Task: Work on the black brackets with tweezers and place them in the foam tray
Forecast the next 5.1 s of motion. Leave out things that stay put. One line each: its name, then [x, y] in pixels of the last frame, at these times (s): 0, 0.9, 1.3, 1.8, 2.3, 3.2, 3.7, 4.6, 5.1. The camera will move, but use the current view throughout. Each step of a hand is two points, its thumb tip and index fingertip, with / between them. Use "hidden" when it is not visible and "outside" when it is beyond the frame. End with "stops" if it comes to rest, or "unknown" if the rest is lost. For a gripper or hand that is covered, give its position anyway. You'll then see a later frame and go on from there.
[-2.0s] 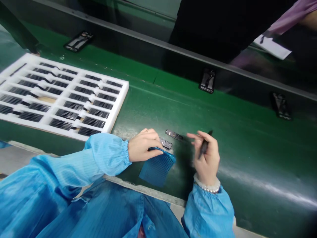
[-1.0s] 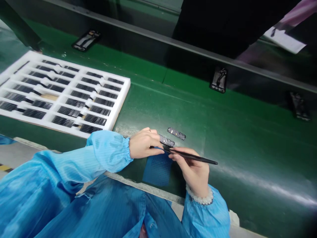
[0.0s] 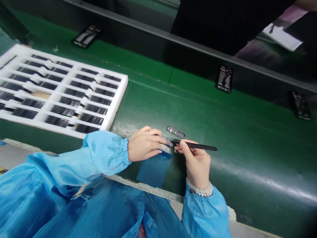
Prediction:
black tweezers: [195, 145] [194, 148] [194, 153] [176, 144] [188, 139] [196, 155] [194, 153] [191, 153] [198, 147]
blue adhesive dot sheet: [155, 169] [154, 169] [154, 169] [152, 166] [152, 167] [158, 160] [158, 160] [152, 162] [151, 167]
black bracket: [166, 141] [167, 141] [166, 142] [162, 139] [175, 132] stops
left hand: [163, 150]/[160, 151] [162, 150]/[160, 151] [162, 150]/[160, 151] [160, 147]/[160, 145] [161, 149]/[161, 147] [162, 145]/[165, 143] [162, 147]/[164, 144] [161, 146]/[161, 147] [161, 150]/[161, 150]
right hand: [180, 142]/[179, 140] [179, 143]/[179, 142] [178, 148]/[179, 144] [167, 144]/[165, 140] [180, 137]/[181, 131] [178, 150]/[179, 144] [177, 149]/[178, 142] [173, 150]/[172, 146] [182, 143]/[181, 141]

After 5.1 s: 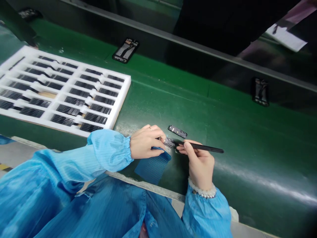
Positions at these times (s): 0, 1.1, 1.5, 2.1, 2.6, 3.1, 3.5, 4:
black tweezers: [200, 147] [197, 146] [200, 154] [182, 147] [192, 138] [202, 157] [186, 161] [197, 154]
blue adhesive dot sheet: [153, 166] [151, 167] [151, 167] [150, 165] [151, 165] [158, 161] [161, 161] [155, 159]
black bracket: [168, 142] [168, 142] [168, 142] [166, 139] [178, 131] stops
left hand: [164, 150]/[163, 150] [162, 150]/[162, 151] [163, 149]/[162, 150] [161, 147]/[161, 146] [162, 147]/[161, 147] [163, 145]/[165, 143] [167, 150]/[169, 144] [163, 146]/[162, 146]
right hand: [184, 143]/[183, 141] [181, 142]/[180, 140] [185, 148]/[186, 140] [172, 148]/[171, 145] [182, 136]/[185, 133] [190, 151]/[188, 142] [174, 153]/[176, 148] [190, 151]/[182, 145]

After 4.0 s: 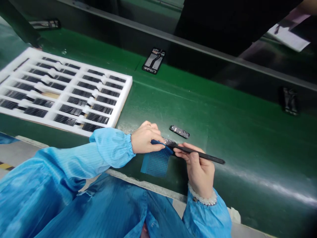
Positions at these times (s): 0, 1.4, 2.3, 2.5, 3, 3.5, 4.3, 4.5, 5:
black tweezers: [198, 154] [191, 152] [197, 147] [197, 147] [196, 148] [201, 154] [186, 148] [198, 144] [210, 149]
blue adhesive dot sheet: [157, 159] [154, 162] [151, 166] [151, 166] [150, 166] [150, 166] [149, 164] [150, 164] [157, 160]
black bracket: [169, 142] [169, 142] [169, 144] [169, 144] [169, 144] [169, 143] [170, 140] [180, 133] [180, 131]
right hand: [191, 151]/[183, 145] [178, 150]/[178, 147] [186, 143]/[185, 142] [185, 143]/[184, 142] [185, 143]/[184, 142] [188, 150]/[190, 145] [176, 149]/[174, 144] [184, 142]/[186, 137] [199, 144]/[201, 133]

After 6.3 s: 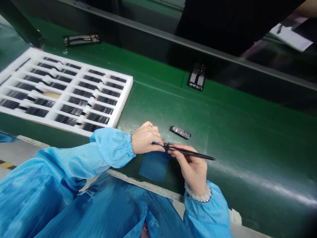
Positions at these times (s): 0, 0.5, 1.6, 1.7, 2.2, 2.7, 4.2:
black tweezers: [190, 153] [192, 152] [197, 148] [197, 148] [196, 149] [195, 157] [179, 144]
blue adhesive dot sheet: [155, 163] [155, 163] [152, 167] [152, 167] [152, 167] [152, 167] [149, 170]
left hand: [167, 150]/[161, 148] [166, 151]/[161, 148] [164, 153]/[162, 152] [163, 153]/[162, 152] [164, 153]/[162, 151] [163, 152]/[162, 151] [161, 154]/[162, 149]
right hand: [173, 151]/[172, 146] [177, 150]/[176, 146] [183, 144]/[183, 144] [183, 144]/[182, 144] [182, 145]/[182, 144] [181, 151]/[182, 147] [173, 144]/[171, 142]

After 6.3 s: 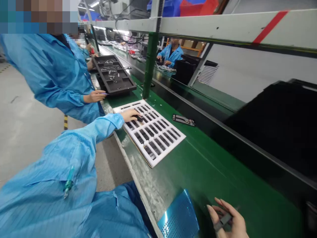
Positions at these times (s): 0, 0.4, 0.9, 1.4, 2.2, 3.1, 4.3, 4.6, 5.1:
black tweezers: hidden [217, 214] [218, 214] [220, 215] [233, 230] [218, 219] outside outside outside
blue adhesive dot sheet: [179, 217] [179, 217] [179, 217] [179, 217] [179, 217] [179, 217] outside outside outside
stack of black brackets: hidden hidden hidden hidden [143, 114] [198, 194] [207, 219] stops
left hand: [136, 118]/[138, 116] [135, 117]/[138, 116] [137, 122]/[141, 117] [143, 119]/[144, 116] [139, 113]/[142, 113] [190, 189]/[197, 189] [193, 234]/[202, 226] [198, 230]/[203, 227] [192, 224]/[193, 224]

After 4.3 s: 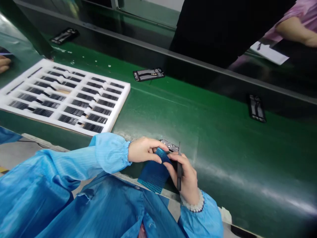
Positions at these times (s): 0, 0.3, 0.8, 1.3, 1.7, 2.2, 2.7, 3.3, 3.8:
black tweezers: [179, 169] [180, 169] [199, 168] [192, 161] [188, 160] [188, 160] [205, 156] [201, 155] [201, 156]
left hand: [162, 162]/[167, 152] [165, 157]/[168, 152] [161, 156]/[163, 154] [161, 156]/[161, 156] [161, 155]/[160, 157] [161, 156]/[159, 158] [163, 161]/[162, 163] stops
right hand: [166, 163]/[169, 156] [168, 162]/[169, 159] [194, 164]/[187, 149] [174, 159]/[175, 151] [171, 159]/[171, 153] [171, 159]/[170, 154] [189, 150]/[190, 149] [186, 151]/[187, 149] [186, 151]/[186, 150]

